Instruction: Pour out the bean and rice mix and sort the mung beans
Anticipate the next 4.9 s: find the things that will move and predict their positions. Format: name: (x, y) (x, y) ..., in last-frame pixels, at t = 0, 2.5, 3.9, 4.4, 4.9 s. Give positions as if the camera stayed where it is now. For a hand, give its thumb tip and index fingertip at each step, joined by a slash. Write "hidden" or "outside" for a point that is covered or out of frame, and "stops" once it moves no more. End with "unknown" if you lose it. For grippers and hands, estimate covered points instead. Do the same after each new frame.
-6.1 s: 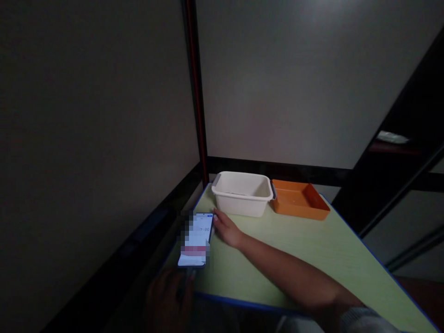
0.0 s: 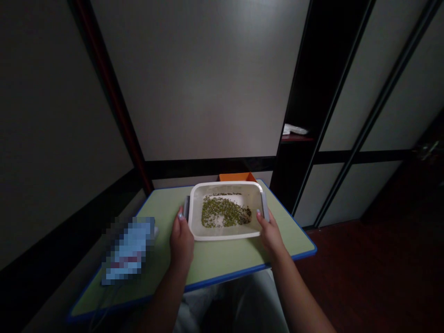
white plastic basin with gray handles: (227, 211) (317, 208) (302, 209) (250, 203) (229, 205)
left hand: (193, 215)/(185, 209) (314, 254)/(271, 204) (290, 245)/(257, 211) (225, 217)/(218, 208) unknown

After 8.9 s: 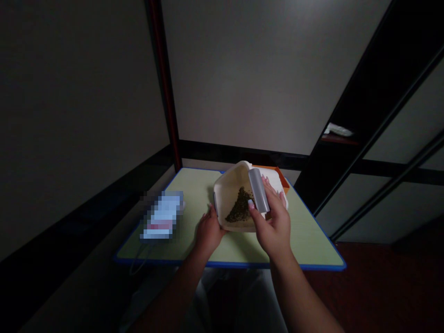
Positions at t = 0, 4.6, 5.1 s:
white plastic basin with gray handles: (248, 197) (247, 187) (247, 188)

